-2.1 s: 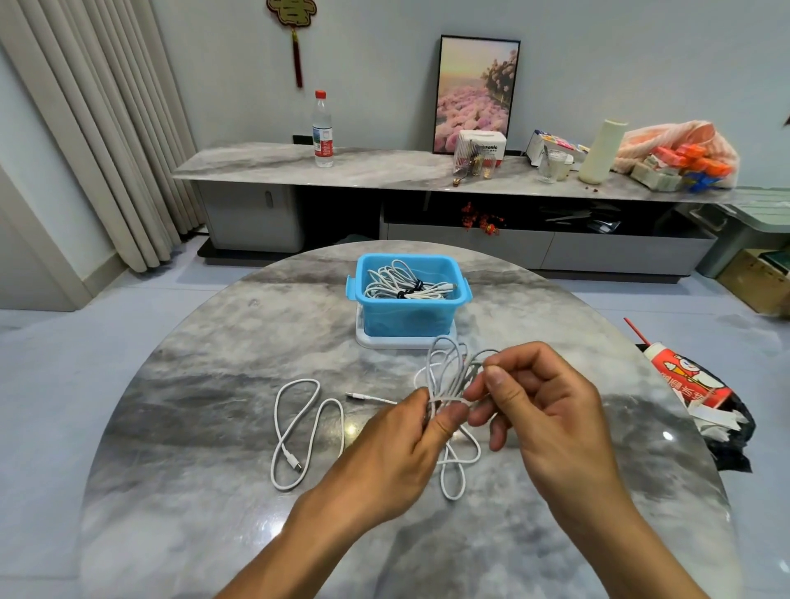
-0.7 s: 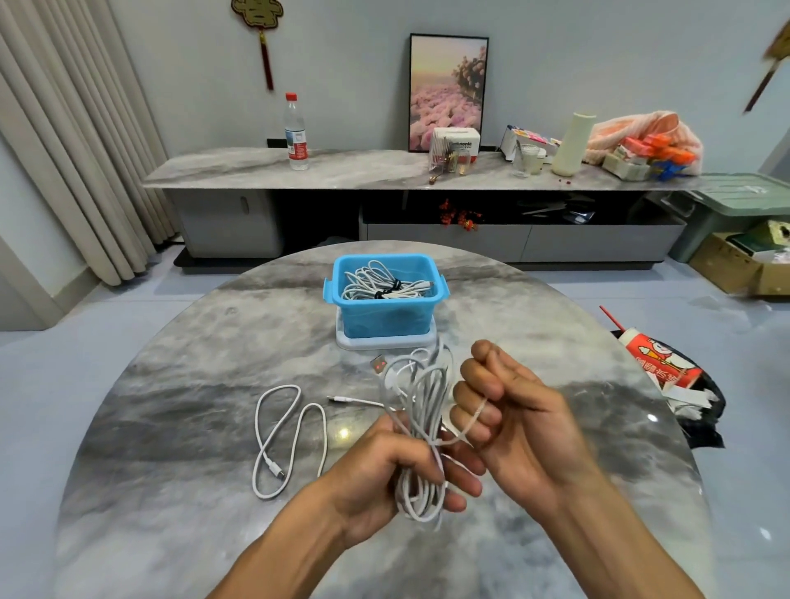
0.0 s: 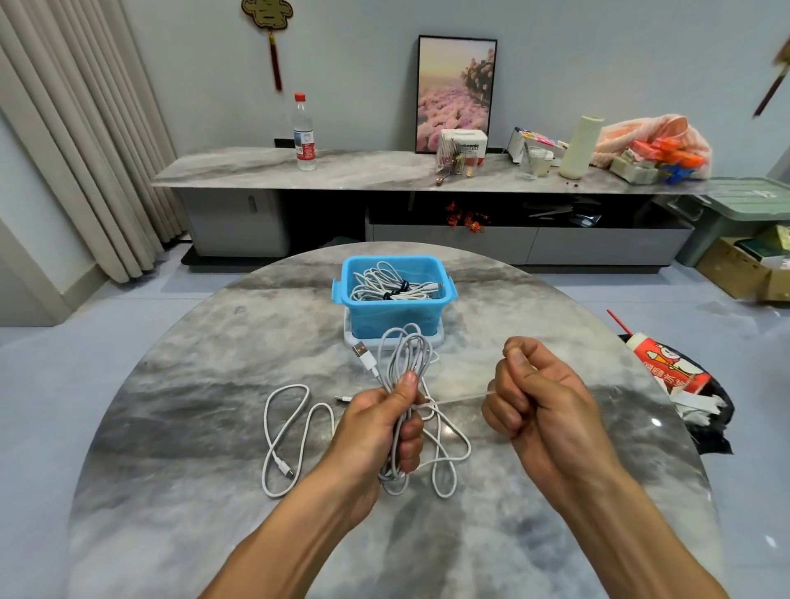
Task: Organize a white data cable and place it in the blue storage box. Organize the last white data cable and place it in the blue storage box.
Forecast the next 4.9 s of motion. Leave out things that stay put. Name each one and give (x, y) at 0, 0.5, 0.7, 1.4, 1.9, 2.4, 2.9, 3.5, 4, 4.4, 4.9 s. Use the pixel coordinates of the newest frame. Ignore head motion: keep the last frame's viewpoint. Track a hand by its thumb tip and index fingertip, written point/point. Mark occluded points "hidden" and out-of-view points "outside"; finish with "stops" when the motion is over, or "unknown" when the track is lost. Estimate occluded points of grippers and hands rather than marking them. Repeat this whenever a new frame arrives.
white data cable: (405, 389) (386, 260) (402, 255) (402, 279) (395, 283) stops
white data cable: (432, 451) (432, 451) (432, 451) (432, 451) (373, 443) (407, 553) (428, 450) (434, 454) (434, 440) (422, 436) (454, 431)
left hand: (417, 374)/(419, 403) (373, 282)/(381, 277) (377, 258)/(381, 264) (386, 289)/(381, 290) (388, 381)/(399, 347) (450, 436)/(430, 390) (395, 371)/(399, 396) (416, 367)/(424, 398) (389, 337)/(398, 357) (434, 396)/(434, 425) (453, 401)/(467, 432)
right hand: (504, 354)/(505, 358) (443, 290)/(441, 290) (429, 267)/(423, 268) (413, 320)/(411, 292) (412, 400)/(409, 409) (492, 362)/(485, 362) (600, 366)/(609, 342) (455, 362)/(446, 370) (409, 415)/(410, 436) (467, 376)/(487, 395) (480, 346)/(466, 357)

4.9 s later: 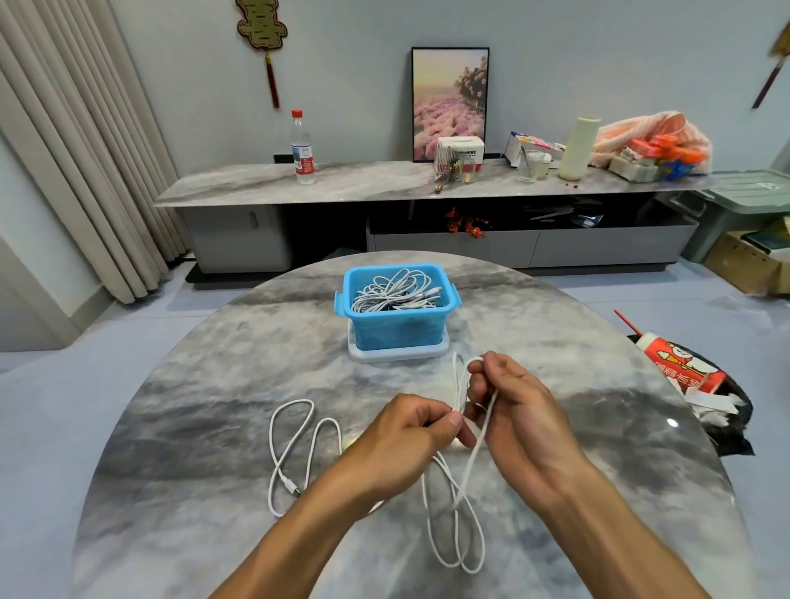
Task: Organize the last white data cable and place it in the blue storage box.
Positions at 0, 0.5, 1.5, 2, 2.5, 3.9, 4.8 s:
white data cable: (452, 457) (467, 438) (438, 400) (437, 411) (445, 381) (473, 416) (500, 431)
left hand: (460, 412)/(476, 443) (465, 425)/(471, 466) (435, 391)/(444, 400) (423, 405)/(423, 432) (434, 388)/(447, 409) (468, 425)/(459, 456) (498, 437)/(490, 479)
right hand: (484, 354)/(471, 366) (488, 357)/(477, 359) (452, 367)/(430, 360) (490, 365)/(502, 388) (503, 349)/(495, 347) (478, 371)/(464, 350) (483, 372)/(493, 361)

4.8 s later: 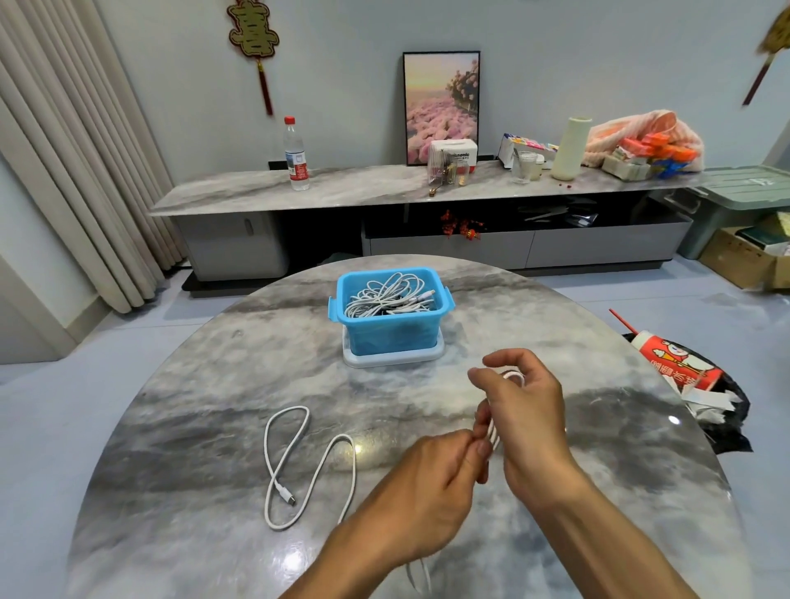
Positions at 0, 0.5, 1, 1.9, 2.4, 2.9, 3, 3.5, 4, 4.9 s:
white data cable: (491, 435) (485, 440) (462, 426) (291, 312) (317, 314) (438, 398) (439, 392) (445, 396) (428, 386) (438, 408)
left hand: (489, 441)/(481, 483) (493, 462)/(465, 485) (459, 439)/(453, 475) (300, 315)/(318, 335) (314, 320)/(328, 358) (431, 394)/(436, 433) (438, 390)/(446, 428) (450, 409)/(447, 444) (427, 397)/(423, 440) (437, 421)/(411, 449)
right hand: (474, 376)/(484, 364) (489, 337)/(497, 360) (473, 330)/(493, 384) (446, 390)/(448, 386) (489, 352)/(480, 372) (482, 341)/(467, 336) (489, 342)/(473, 329) (485, 346)/(469, 342) (449, 378)/(443, 371) (464, 384)/(450, 398)

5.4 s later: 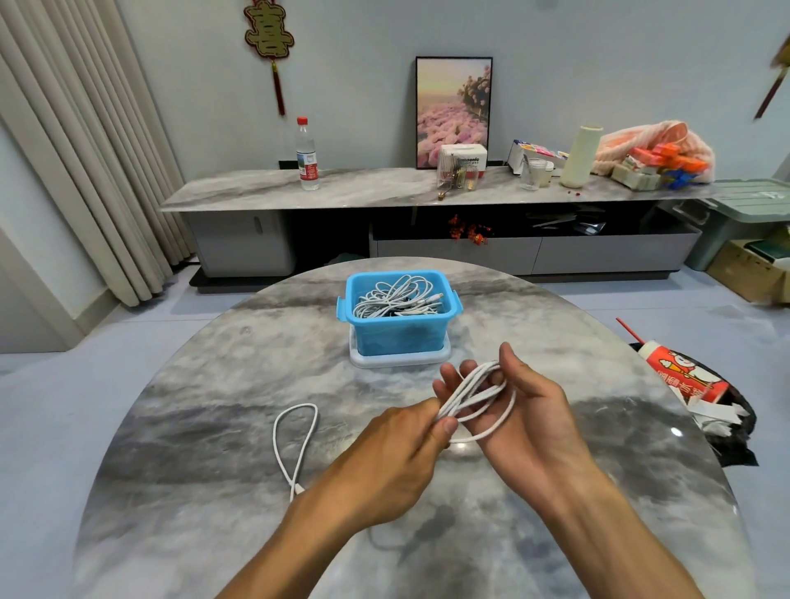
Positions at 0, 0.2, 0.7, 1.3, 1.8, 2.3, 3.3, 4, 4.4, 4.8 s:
white data cable: (457, 405) (482, 443) (488, 438) (332, 314) (464, 398) (473, 405) (471, 424) (468, 428) (471, 416) (336, 336)
left hand: (460, 415)/(438, 444) (511, 443)/(478, 468) (488, 439)/(479, 476) (345, 323)/(359, 353) (466, 412)/(463, 443) (473, 417)/(461, 465) (461, 440)/(465, 456) (469, 457)/(474, 457) (480, 428)/(486, 444) (328, 326)/(356, 345)
right hand: (491, 347)/(476, 371) (508, 331)/(504, 376) (518, 325)/(524, 385) (448, 409)/(468, 438) (493, 338)/(501, 368) (499, 330)/(494, 367) (431, 377)/(449, 403) (476, 337)/(476, 409) (489, 326)/(451, 380) (411, 408)/(436, 445)

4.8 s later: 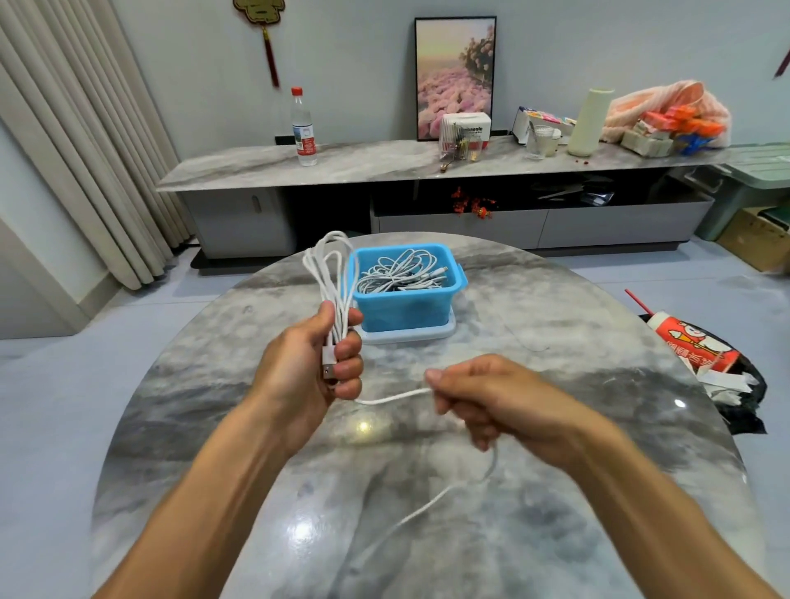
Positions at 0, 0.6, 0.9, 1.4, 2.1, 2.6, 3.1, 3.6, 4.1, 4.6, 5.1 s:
white data cable: (337, 309) (466, 366) (472, 374) (463, 407) (458, 405) (474, 429) (504, 427) (496, 413) (456, 383) (452, 384) (442, 366)
left hand: (329, 299)/(358, 317) (466, 383)/(471, 409) (477, 389)/(482, 424) (470, 432)/(463, 450) (474, 425)/(472, 441) (492, 441)/(491, 468) (508, 412)/(519, 460) (490, 420)/(489, 446) (458, 393)/(461, 420) (452, 395)/(460, 425) (438, 374)/(448, 412)
right hand: (417, 380)/(442, 416) (502, 313)/(495, 341) (520, 306)/(514, 344) (491, 324)/(500, 357) (491, 311)/(462, 329) (474, 320)/(501, 352) (533, 297)/(524, 335) (544, 307)/(536, 363) (538, 361)/(538, 355) (542, 354)/(545, 362) (474, 295)/(471, 313)

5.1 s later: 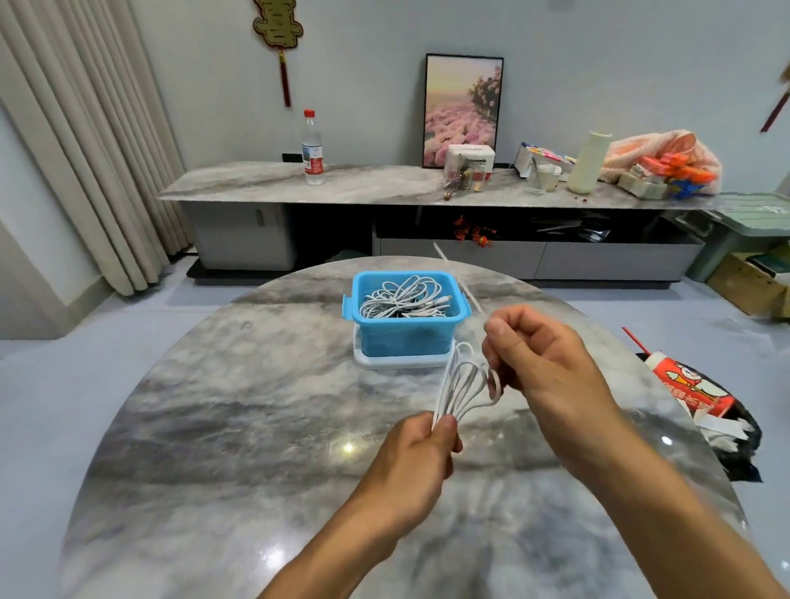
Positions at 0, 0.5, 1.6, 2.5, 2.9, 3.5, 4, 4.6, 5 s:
white data cable: (452, 401) (457, 399) (448, 403) (443, 387) (449, 391) (444, 389) (451, 391) stops
white zip tie: (464, 287) (432, 375) (458, 423) (499, 406) (491, 405) (525, 365) (487, 405) stops
left hand: (446, 410)/(456, 451) (444, 420)/(464, 454) (438, 377)/(451, 419) (442, 374)/(443, 381) (447, 371)/(464, 387) (435, 370)/(465, 400) (451, 383)/(469, 407) (463, 396)/(470, 413) (472, 408)/(473, 413)
right hand: (491, 333)/(487, 351) (466, 416)/(465, 432) (469, 417)/(465, 413) (531, 402)/(509, 396) (508, 404)/(502, 409) (542, 389)/(521, 392) (503, 411)/(502, 423) stops

